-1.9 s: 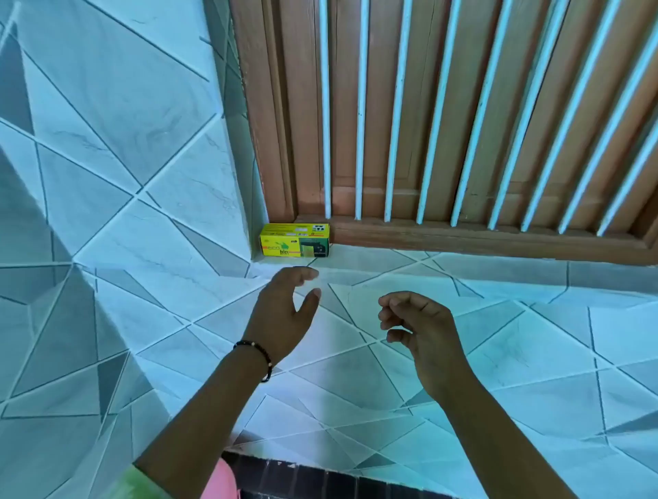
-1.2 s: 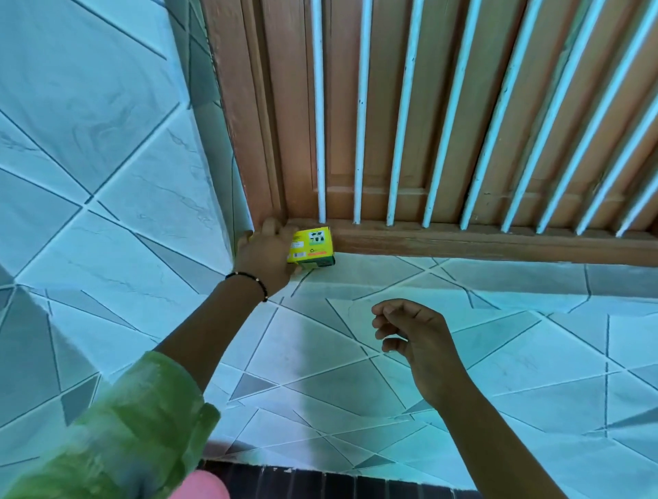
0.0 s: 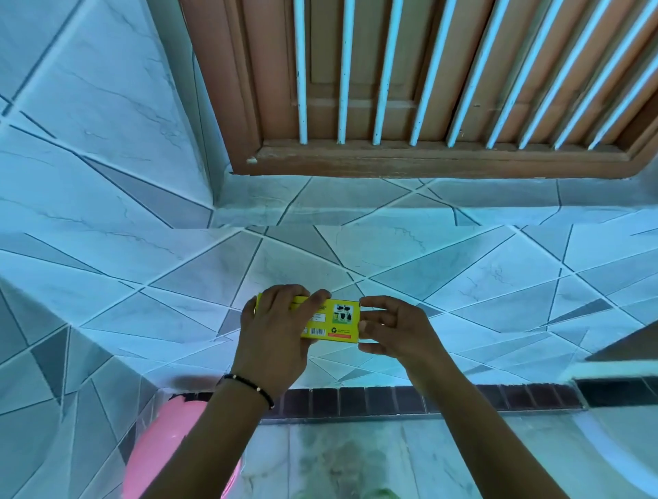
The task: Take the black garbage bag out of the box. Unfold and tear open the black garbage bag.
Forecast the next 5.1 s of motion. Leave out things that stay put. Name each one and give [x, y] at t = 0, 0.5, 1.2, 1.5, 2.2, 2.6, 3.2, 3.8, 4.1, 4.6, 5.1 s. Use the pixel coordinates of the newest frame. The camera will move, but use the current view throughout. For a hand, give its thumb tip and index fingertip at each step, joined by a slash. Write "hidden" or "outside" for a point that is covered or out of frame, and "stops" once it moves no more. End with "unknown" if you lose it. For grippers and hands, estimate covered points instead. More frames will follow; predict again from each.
yellow and green garbage bag box: [311, 317] [333, 316] [322, 305] [324, 319] [335, 334] [333, 320] [331, 301] [298, 178] [290, 172] [285, 175] [285, 175]
roll of black garbage bags: hidden hidden [364, 301] [373, 315] [384, 342] [388, 325] [395, 307] [425, 267] [418, 278] [391, 315] [383, 362]
left hand: [309, 346]/[325, 294] [327, 342]/[343, 295] [322, 325]/[325, 277] [325, 344]/[334, 292] [325, 361]/[350, 313] [332, 346]/[348, 295] [329, 328]/[342, 277] [301, 197]/[301, 145] [286, 187]/[283, 148] [398, 322]/[380, 334] [366, 349]/[372, 357]
right hand: [358, 324]/[357, 304] [376, 326]/[368, 300] [397, 329]/[376, 318] [372, 334]/[367, 331] [355, 357]/[363, 345] [379, 342]/[381, 318] [406, 324]/[405, 307] [461, 286]/[443, 268] [459, 293]/[439, 273] [402, 305]/[407, 297] [376, 339]/[366, 348]

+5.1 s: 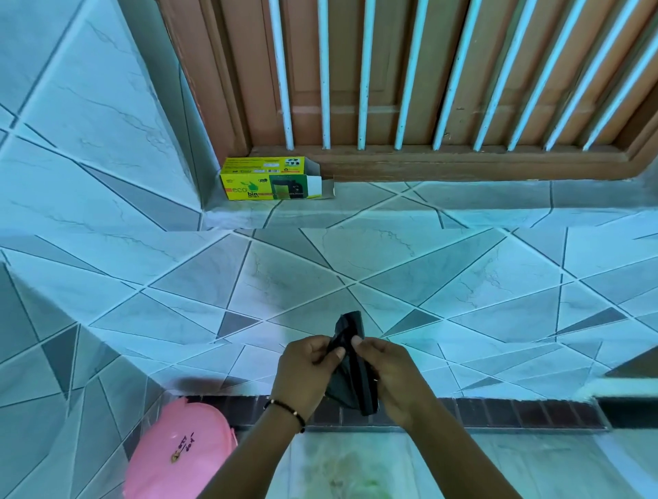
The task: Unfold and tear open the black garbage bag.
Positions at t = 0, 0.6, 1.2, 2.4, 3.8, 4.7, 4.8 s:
roll of black garbage bags: [359, 363] [402, 371] [392, 369] [415, 355] [377, 342] [420, 326] [419, 326]
single black garbage bag: hidden [335, 362] [331, 417] [299, 397] [341, 424] [312, 355] [314, 364]
left hand: [343, 350]/[347, 358] [296, 338]/[302, 351] [350, 374]/[312, 303] [315, 371]/[304, 355] [347, 357]/[346, 333] [298, 332]/[287, 340] [298, 338]/[289, 343]
right hand: [352, 340]/[343, 350] [375, 363]/[367, 357] [366, 372]/[359, 360] [386, 362]/[375, 346] [347, 353]/[337, 341] [395, 327]/[388, 319] [394, 329]/[386, 320]

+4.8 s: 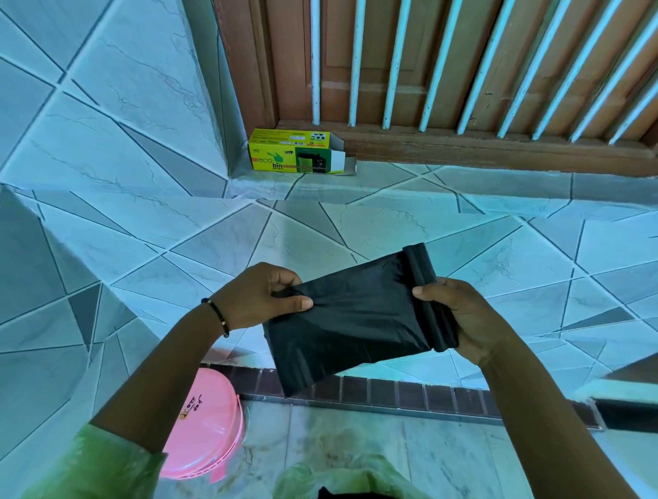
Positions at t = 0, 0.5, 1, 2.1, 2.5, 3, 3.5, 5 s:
roll of black garbage bags: [431, 297] [402, 311] [441, 294] [376, 292] [352, 279] [320, 295] [307, 307] [314, 324]
single black garbage bag: [329, 324] [351, 341] [314, 331] [393, 366] [379, 366] [401, 344] [407, 358] [399, 363]
left hand: [315, 300]/[306, 303] [344, 276]/[345, 289] [317, 278]/[314, 290] [371, 303]/[370, 281] [362, 294]/[355, 291] [341, 272]/[341, 295] [339, 286]/[347, 280] [344, 284]/[349, 285]
right hand: [407, 297]/[398, 291] [390, 301]/[374, 301] [417, 302]/[404, 297] [381, 314]/[382, 299] [382, 321]/[371, 304] [392, 288]/[400, 299] [385, 283]/[393, 299] [379, 322]/[381, 323]

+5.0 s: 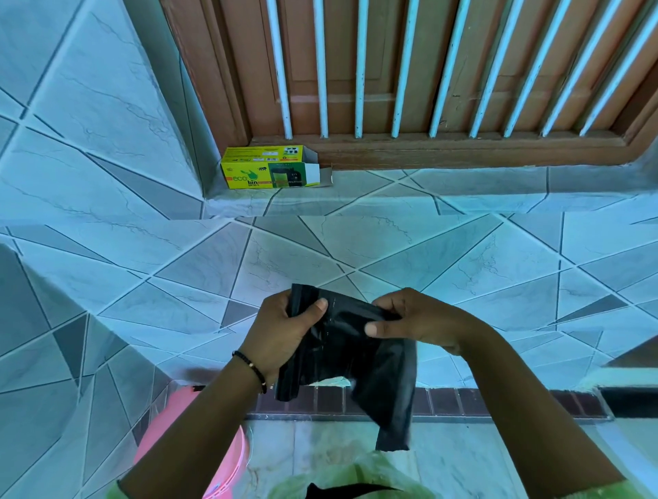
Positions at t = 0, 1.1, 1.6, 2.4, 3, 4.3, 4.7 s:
roll of black garbage bags: [296, 342] [302, 342] [302, 337] [292, 314] [274, 322] [293, 322] [303, 316]
single black garbage bag: [386, 376] [372, 372] [367, 373] [352, 365] [367, 358] [359, 370] [369, 382]
left hand: [324, 298]/[330, 299] [332, 291]/[337, 295] [330, 286]/[338, 292] [307, 275]/[303, 295] [284, 266]/[295, 279] [306, 301]/[319, 290] [322, 279]/[319, 271]
right hand: [361, 334]/[365, 334] [338, 298]/[335, 316] [335, 297]/[334, 316] [330, 294]/[356, 320] [344, 309]/[347, 311] [345, 338]/[355, 320] [329, 335]/[328, 335]

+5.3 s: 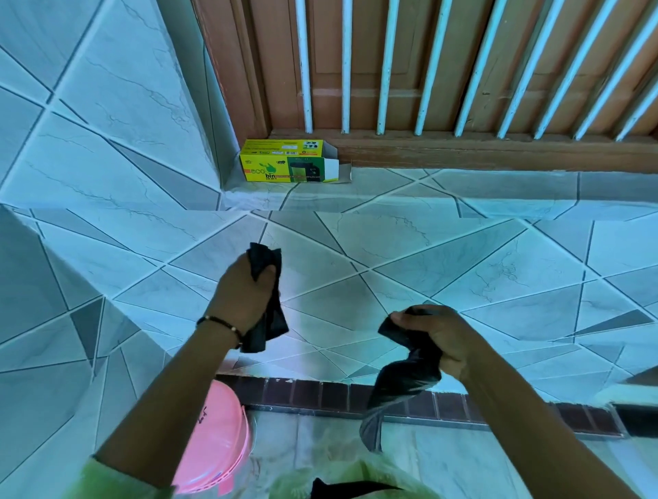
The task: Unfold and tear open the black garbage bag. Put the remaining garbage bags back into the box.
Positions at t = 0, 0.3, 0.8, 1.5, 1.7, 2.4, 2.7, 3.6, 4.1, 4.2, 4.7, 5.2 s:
yellow and green garbage bag box: [284, 162] [284, 162] [284, 162] [284, 162] [284, 162] [284, 162] [284, 162] [291, 181] [281, 276] [282, 279] [314, 292] [318, 291]
roll of black garbage bags: [262, 298] [303, 302] [313, 306] [306, 299] [304, 291] [339, 270] [354, 252] [404, 212] [367, 251] [361, 262] [351, 282] [345, 279]
single black garbage bag: [404, 374] [399, 381] [367, 380] [346, 343] [377, 385] [374, 364] [372, 351] [387, 315] [398, 329] [412, 333] [412, 373] [404, 371]
left hand: [274, 263]/[268, 262] [312, 267]/[321, 269] [318, 272]/[326, 266] [289, 268]/[283, 262] [284, 267]/[272, 263] [311, 267]/[310, 259] [327, 247]/[321, 235] [306, 203]/[294, 159] [309, 289]/[285, 255] [308, 292]/[285, 258] [341, 306]/[318, 264] [349, 311]/[324, 262]
right hand: [386, 320]/[391, 322] [373, 304]/[358, 311] [325, 301]/[330, 307] [321, 342]/[323, 305] [335, 323]/[356, 270] [370, 274]/[362, 268] [379, 256]/[375, 252] [426, 221]/[419, 223] [388, 264]/[391, 247] [388, 271]/[389, 255] [373, 281]/[381, 261] [367, 297]/[364, 267]

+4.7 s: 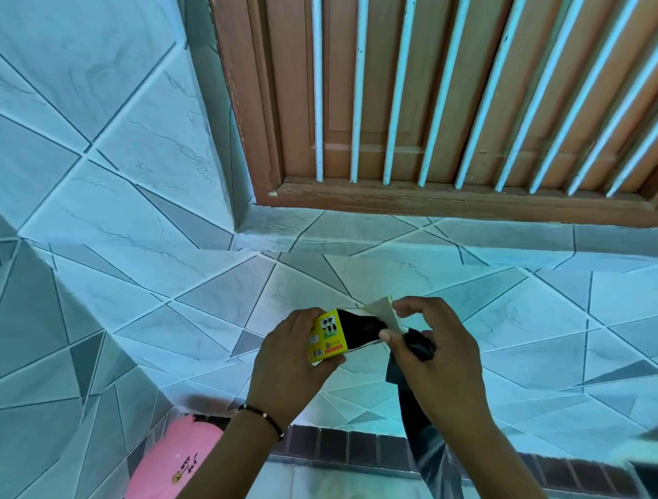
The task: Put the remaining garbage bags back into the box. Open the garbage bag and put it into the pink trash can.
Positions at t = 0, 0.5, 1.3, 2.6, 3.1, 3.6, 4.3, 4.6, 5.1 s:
yellow and green garbage bag box: [323, 337] [328, 338] [326, 335] [314, 330] [299, 272] [298, 209] [292, 206] stops
single black garbage bag: [422, 427] [413, 425] [370, 371] [375, 442] [375, 402] [393, 380] [350, 383] [332, 395] [311, 394]
left hand: [348, 352]/[326, 309] [357, 357]/[332, 306] [349, 347]/[337, 293] [338, 341]/[316, 291] [313, 293]/[322, 239] [302, 221]/[328, 193] [343, 282]/[340, 311] [344, 354]/[334, 355] [270, 379]/[266, 373]
right hand: [382, 329]/[389, 310] [375, 345]/[373, 314] [356, 361]/[339, 321] [330, 339]/[322, 315] [356, 315]/[355, 299] [379, 309]/[375, 300] [380, 289]/[365, 290] [346, 305]/[329, 307] [336, 376]/[331, 366]

